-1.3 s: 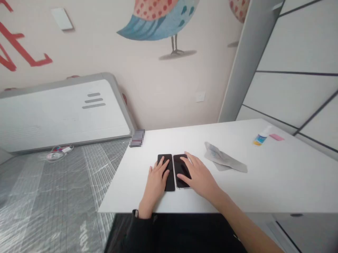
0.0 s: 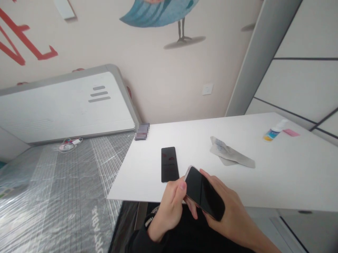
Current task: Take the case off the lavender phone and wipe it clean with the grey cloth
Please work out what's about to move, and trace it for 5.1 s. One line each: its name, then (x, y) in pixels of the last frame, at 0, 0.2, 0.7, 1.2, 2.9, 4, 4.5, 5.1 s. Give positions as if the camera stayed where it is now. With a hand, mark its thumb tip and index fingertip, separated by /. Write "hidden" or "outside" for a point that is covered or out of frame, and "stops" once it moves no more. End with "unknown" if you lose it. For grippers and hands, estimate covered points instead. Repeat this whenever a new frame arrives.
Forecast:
lavender phone: (205, 193) (209, 196) (205, 197) (202, 197) outside (211, 218) (220, 202) (254, 191)
clear phone case: (205, 193) (209, 196) (205, 197) (202, 197) outside (196, 215) (217, 214) (199, 146)
left hand: (186, 178)/(202, 195) (192, 191)/(203, 194) (191, 216)/(198, 190) (190, 209)/(195, 187) outside (182, 210)/(205, 216) (207, 203)/(210, 196) (193, 136)/(196, 132)
right hand: (208, 205)/(199, 171) (218, 208)/(197, 174) (217, 205)/(191, 178) (214, 204)/(190, 179) outside (206, 251)/(196, 193) (236, 220)/(219, 185) (262, 182)/(234, 165)

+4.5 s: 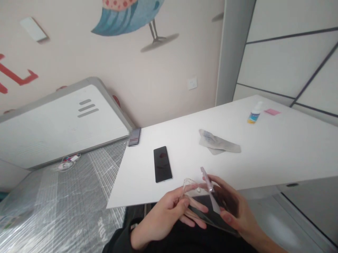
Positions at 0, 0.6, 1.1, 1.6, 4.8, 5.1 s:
lavender phone: (211, 193) (242, 175) (194, 175) (191, 174) (185, 174) (186, 174)
clear phone case: (206, 204) (188, 142) stops
grey cloth: (218, 143) (218, 143) (218, 143) (215, 142) (182, 186) (183, 187)
left hand: (193, 196)/(201, 188) (182, 133)/(185, 129) (188, 171)/(191, 160) (176, 166)/(193, 161) (170, 168)/(184, 157) (170, 169)/(182, 157)
right hand: (223, 206)/(209, 176) (244, 166)/(221, 155) (205, 155)/(198, 155) (216, 138)/(219, 140) (182, 188)/(164, 168) (180, 184)/(170, 163)

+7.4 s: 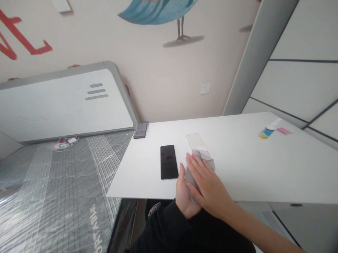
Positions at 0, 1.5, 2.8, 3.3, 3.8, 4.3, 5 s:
lavender phone: hidden (201, 179) (208, 180) (205, 176) (192, 170) (192, 173) (191, 172)
grey cloth: (199, 174) (200, 166) (216, 163) (211, 157) (221, 155) (202, 170) (189, 180)
right hand: (191, 173)/(189, 152) (189, 178)/(193, 152) (214, 160)/(209, 150) (211, 148)/(209, 148) (234, 142)/(207, 136) (200, 172)/(186, 148) (184, 175)/(186, 152)

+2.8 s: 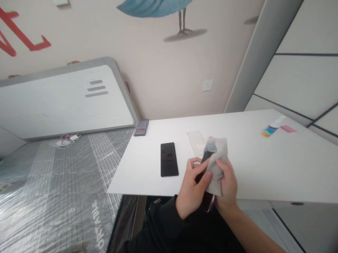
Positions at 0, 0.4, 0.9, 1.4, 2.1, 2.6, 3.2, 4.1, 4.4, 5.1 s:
lavender phone: (208, 179) (205, 175) (192, 169) (192, 171) (190, 171) (193, 177) (193, 175) (193, 178) (193, 177) (191, 174)
grey cloth: (217, 162) (211, 156) (221, 153) (202, 169) (189, 179) (192, 182) (193, 185) (193, 180) (196, 175) (190, 178)
left hand: (211, 168)/(213, 160) (205, 173)/(205, 154) (180, 163)/(189, 151) (172, 160)/(187, 149) (172, 161)/(192, 155) (177, 165)/(194, 158) (178, 166)/(200, 162) (176, 165)/(198, 159) (179, 166)/(201, 160) (175, 168)/(192, 157)
right hand: (214, 158)/(210, 149) (211, 147)/(210, 147) (235, 140)/(208, 134) (200, 171)/(185, 146) (184, 174)/(186, 150) (185, 179)/(182, 155) (187, 179)/(185, 156) (187, 174)/(188, 152) (188, 172)/(190, 149) (184, 171)/(185, 148)

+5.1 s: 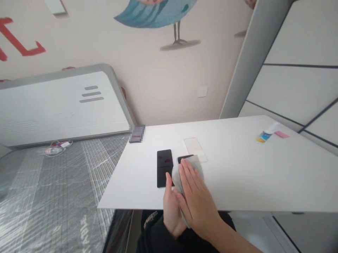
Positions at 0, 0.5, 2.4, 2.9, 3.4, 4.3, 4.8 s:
lavender phone: (189, 181) (195, 192) (195, 183) (208, 195) (194, 178) stops
grey cloth: (187, 186) (189, 168) (211, 186) (212, 176) (188, 192) (184, 186) (183, 182)
left hand: (172, 174)/(190, 163) (172, 173)/(191, 164) (194, 179)/(189, 155) (208, 195)/(199, 162) (177, 174)/(195, 165) (169, 179)/(166, 158) (175, 174)/(191, 163)
right hand: (181, 178)/(182, 154) (179, 181)/(180, 155) (205, 164)/(188, 158) (206, 173)/(195, 155) (176, 198)/(172, 163) (166, 188)/(164, 160) (171, 190)/(169, 159)

